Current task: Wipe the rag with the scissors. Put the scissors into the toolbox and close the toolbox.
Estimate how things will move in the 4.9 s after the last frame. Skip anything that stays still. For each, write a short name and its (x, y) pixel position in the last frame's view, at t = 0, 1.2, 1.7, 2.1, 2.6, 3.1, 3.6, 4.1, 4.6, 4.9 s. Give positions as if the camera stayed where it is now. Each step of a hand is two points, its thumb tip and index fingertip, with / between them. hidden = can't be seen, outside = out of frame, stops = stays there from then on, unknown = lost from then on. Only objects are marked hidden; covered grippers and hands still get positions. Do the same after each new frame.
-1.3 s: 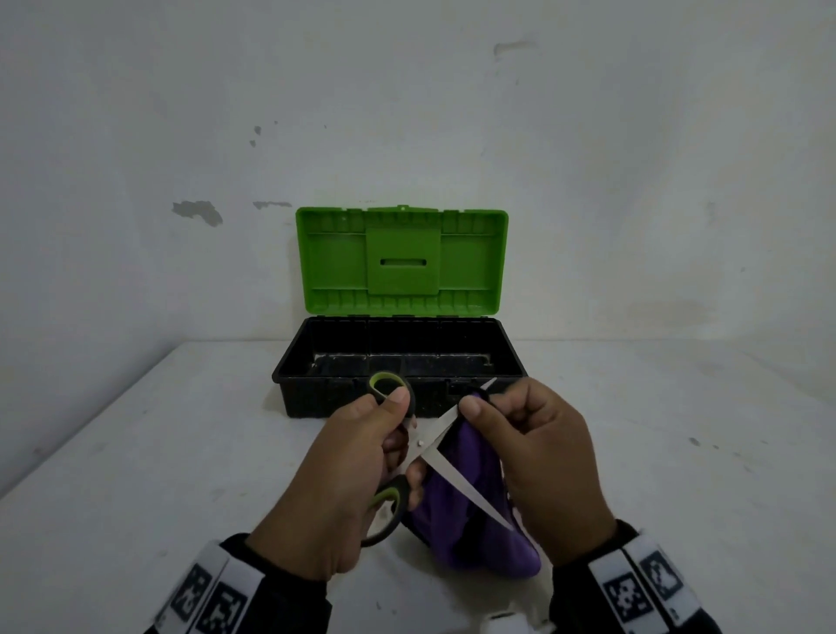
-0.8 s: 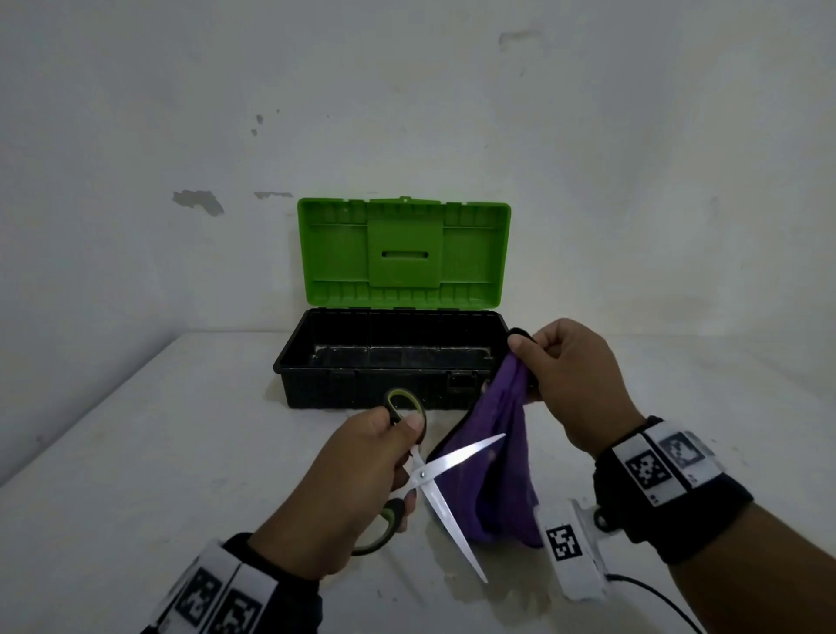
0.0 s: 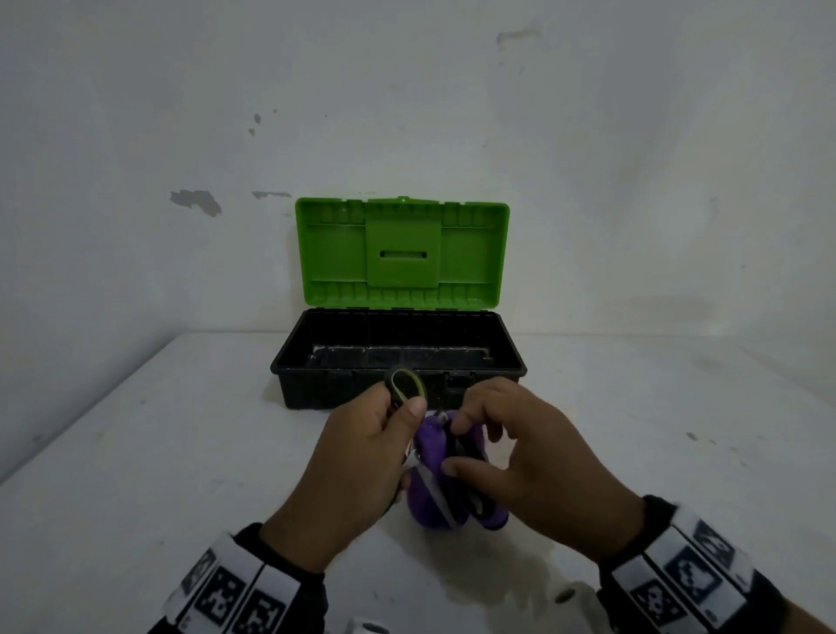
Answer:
scissors with green and black handles: (414, 457) (393, 439) (418, 427) (419, 428) (421, 428) (355, 384) (372, 372) (399, 382) (427, 360) (424, 353)
purple rag: (452, 477) (523, 471) (447, 503) (442, 508) (447, 518) (502, 517) (476, 537) stops
left hand: (418, 398)/(420, 428) (382, 384)/(388, 409) (389, 377)/(406, 409) (390, 383)/(407, 413) (386, 380)/(403, 408) (312, 348)/(334, 364) (333, 345)/(342, 360) (356, 366)/(362, 369) (390, 377)/(402, 380) (396, 372)/(409, 376)
right hand: (447, 472)/(459, 442) (534, 402)/(532, 415) (459, 422)/(467, 418) (433, 446)/(457, 440) (447, 443)/(481, 448) (513, 444)/(537, 440) (448, 451)/(450, 428) (411, 423)/(403, 440) (435, 398)/(433, 416) (427, 387)/(427, 400)

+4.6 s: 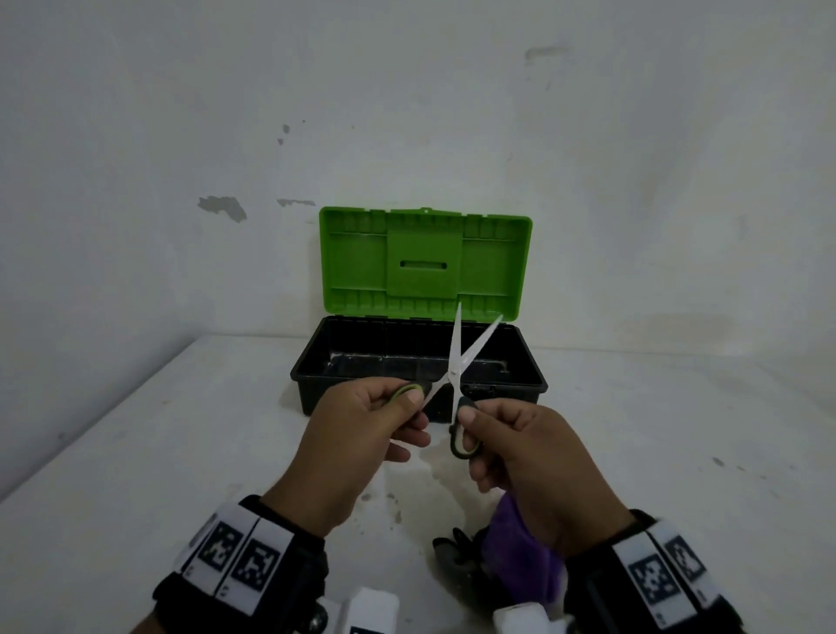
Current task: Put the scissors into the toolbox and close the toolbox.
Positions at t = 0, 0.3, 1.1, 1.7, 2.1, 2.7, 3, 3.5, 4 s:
scissors with green and black handles: (453, 375) (450, 367) (503, 321) (466, 369) (467, 377) (471, 380) (471, 380) (471, 380) hidden
black toolbox with green lid: (422, 318) (422, 318) (422, 318) (422, 318) (422, 318) (422, 318) (420, 315) (420, 324) (419, 356)
left hand: (415, 391)/(427, 394) (421, 386)/(434, 390) (362, 357)/(330, 358) (370, 368)/(320, 350) (371, 367)/(320, 341) (340, 240)/(303, 267) (331, 214)/(322, 245) (334, 247)/(324, 266) (325, 370)/(325, 352)
right hand: (460, 414)/(458, 433) (452, 403)/(451, 416) (510, 327)/(516, 336) (474, 377)/(481, 384) (476, 382)/(494, 382) (537, 221)/(534, 263) (528, 214)/(515, 255) (531, 253)/(530, 288) (521, 362)/(516, 348)

